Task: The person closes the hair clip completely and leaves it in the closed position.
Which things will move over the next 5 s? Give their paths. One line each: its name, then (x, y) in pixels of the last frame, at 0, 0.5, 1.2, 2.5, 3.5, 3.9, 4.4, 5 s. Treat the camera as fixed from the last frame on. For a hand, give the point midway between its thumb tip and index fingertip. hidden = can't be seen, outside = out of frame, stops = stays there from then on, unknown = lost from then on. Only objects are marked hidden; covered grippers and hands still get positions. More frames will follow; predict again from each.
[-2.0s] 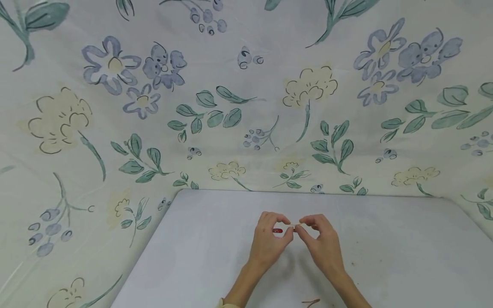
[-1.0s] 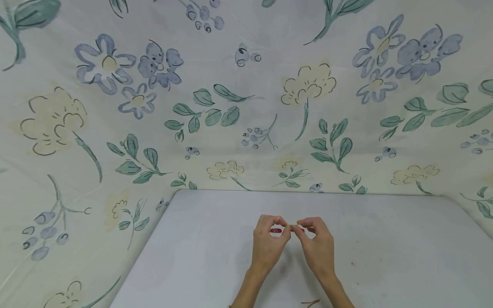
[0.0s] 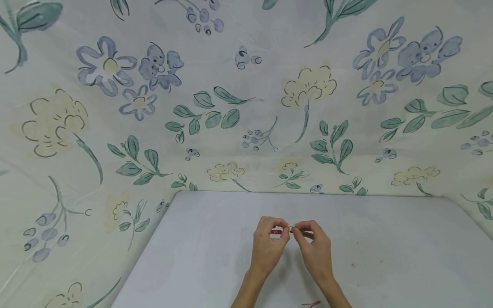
yellow snap hair clip: (291, 228) (292, 227) (291, 227) (296, 228) (299, 237) stops
left hand: (275, 225) (276, 225) (274, 225) (277, 226) (279, 234) stops
right hand: (282, 226) (283, 226) (280, 225) (286, 228) (290, 236) stops

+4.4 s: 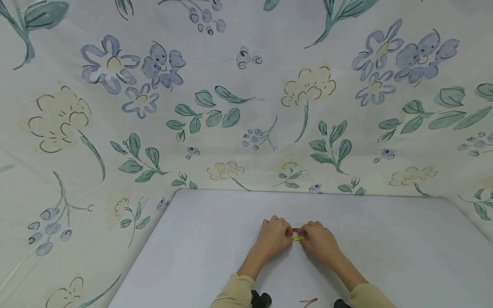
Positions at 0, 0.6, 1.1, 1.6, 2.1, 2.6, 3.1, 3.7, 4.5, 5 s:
orange snap hair clip: (309, 301) (309, 301) (309, 301) (309, 301) (309, 301) (309, 301) (309, 301) (306, 301) (296, 269) (289, 255)
left hand: (277, 235) (277, 234) (276, 233) (275, 237) (280, 261) (287, 289) (288, 300) (287, 301) (277, 269) (269, 253)
right hand: (287, 237) (287, 238) (289, 236) (293, 241) (297, 261) (299, 282) (299, 296) (297, 295) (286, 267) (281, 252)

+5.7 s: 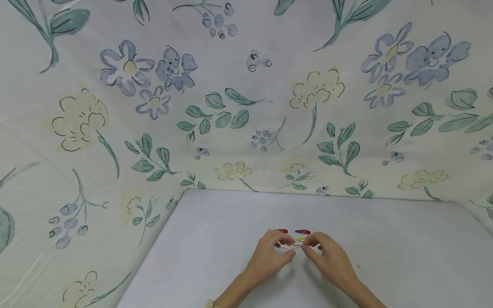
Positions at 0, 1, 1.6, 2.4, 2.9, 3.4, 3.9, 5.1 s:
orange snap hair clip: (297, 246) (296, 230) (296, 227) (298, 226) (297, 226) (296, 225) (298, 224) (305, 240)
left hand: (280, 245) (279, 227) (280, 225) (280, 226) (280, 226) (279, 224) (281, 222) (287, 237)
right hand: (290, 244) (288, 228) (289, 226) (291, 227) (289, 226) (286, 224) (288, 224) (297, 241)

